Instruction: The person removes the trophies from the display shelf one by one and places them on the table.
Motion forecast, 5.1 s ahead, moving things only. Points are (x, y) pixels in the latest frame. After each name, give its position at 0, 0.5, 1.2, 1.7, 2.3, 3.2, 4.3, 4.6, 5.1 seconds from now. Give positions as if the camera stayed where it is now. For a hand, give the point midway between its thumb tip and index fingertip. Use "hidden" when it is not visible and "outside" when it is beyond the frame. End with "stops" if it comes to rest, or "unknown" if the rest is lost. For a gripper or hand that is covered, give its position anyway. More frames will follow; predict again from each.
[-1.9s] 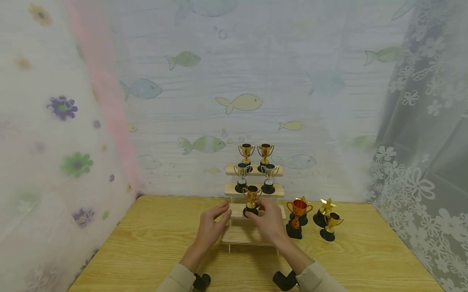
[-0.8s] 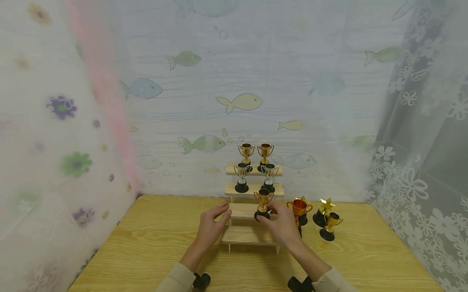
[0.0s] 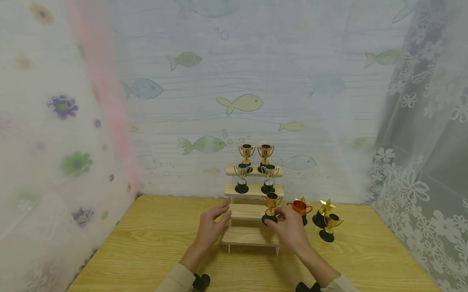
small gold cup trophy: (271, 208) (275, 209) (281, 211) (288, 214) (298, 220) (313, 228) (318, 231) (318, 226) (318, 226)
right hand: (266, 217) (270, 218) (275, 219) (282, 222) (292, 229) (308, 236) (314, 238) (324, 237) (296, 215)

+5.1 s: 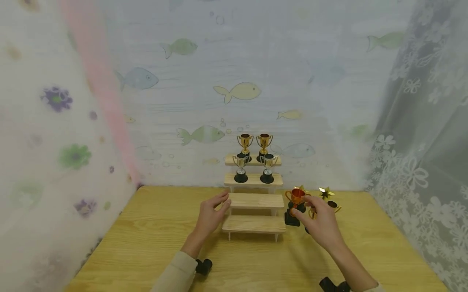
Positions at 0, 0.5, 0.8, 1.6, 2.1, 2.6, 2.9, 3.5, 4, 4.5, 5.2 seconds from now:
right hand: (294, 204) (274, 190) (272, 185) (267, 177) (266, 175) (264, 175) (263, 175) (262, 175) (262, 176) (263, 175) (262, 180)

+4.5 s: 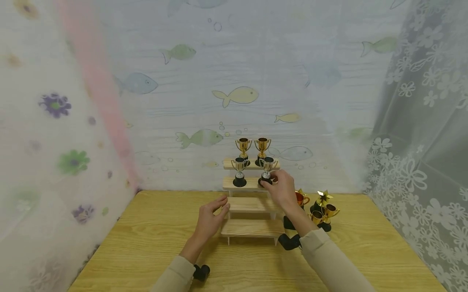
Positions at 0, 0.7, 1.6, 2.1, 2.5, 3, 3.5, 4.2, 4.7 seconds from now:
small silver cup trophy: (267, 172) (267, 176) (262, 183) (260, 190) (256, 198) (252, 204) (248, 210) (244, 217) (242, 222)
right hand: (262, 179) (261, 184) (257, 191) (255, 198) (251, 206) (248, 213) (244, 219) (240, 226) (238, 230)

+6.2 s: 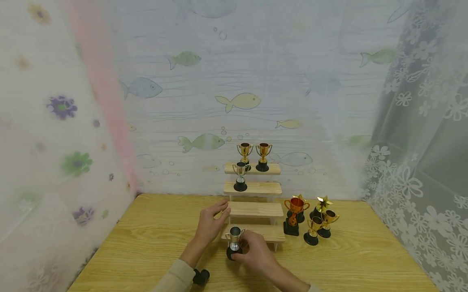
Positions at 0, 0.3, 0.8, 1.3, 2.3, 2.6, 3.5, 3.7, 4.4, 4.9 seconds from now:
small silver cup trophy: (235, 243) (233, 247) (231, 253) (230, 259) stops
right hand: (231, 252) (229, 256) (227, 262) (226, 266) (235, 260) (240, 252) (253, 212) (254, 205) (251, 192) (248, 189)

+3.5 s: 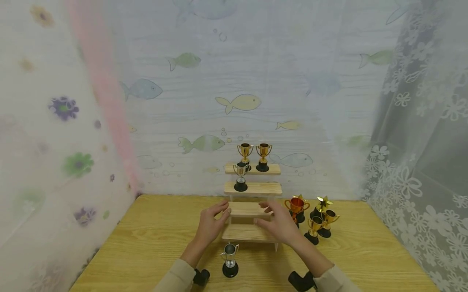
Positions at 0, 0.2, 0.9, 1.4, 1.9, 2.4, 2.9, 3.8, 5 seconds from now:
right hand: (254, 212) (254, 205) (252, 192) (248, 189) (243, 185) (240, 183) (238, 182) (238, 181) (237, 186)

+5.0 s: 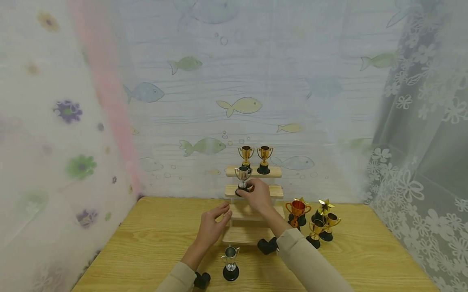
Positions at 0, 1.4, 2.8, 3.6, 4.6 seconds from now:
small silver cup trophy: (244, 181) (248, 188) (252, 197) (255, 203) (256, 211)
right hand: (238, 188) (244, 195) (247, 205) (249, 212) (251, 219)

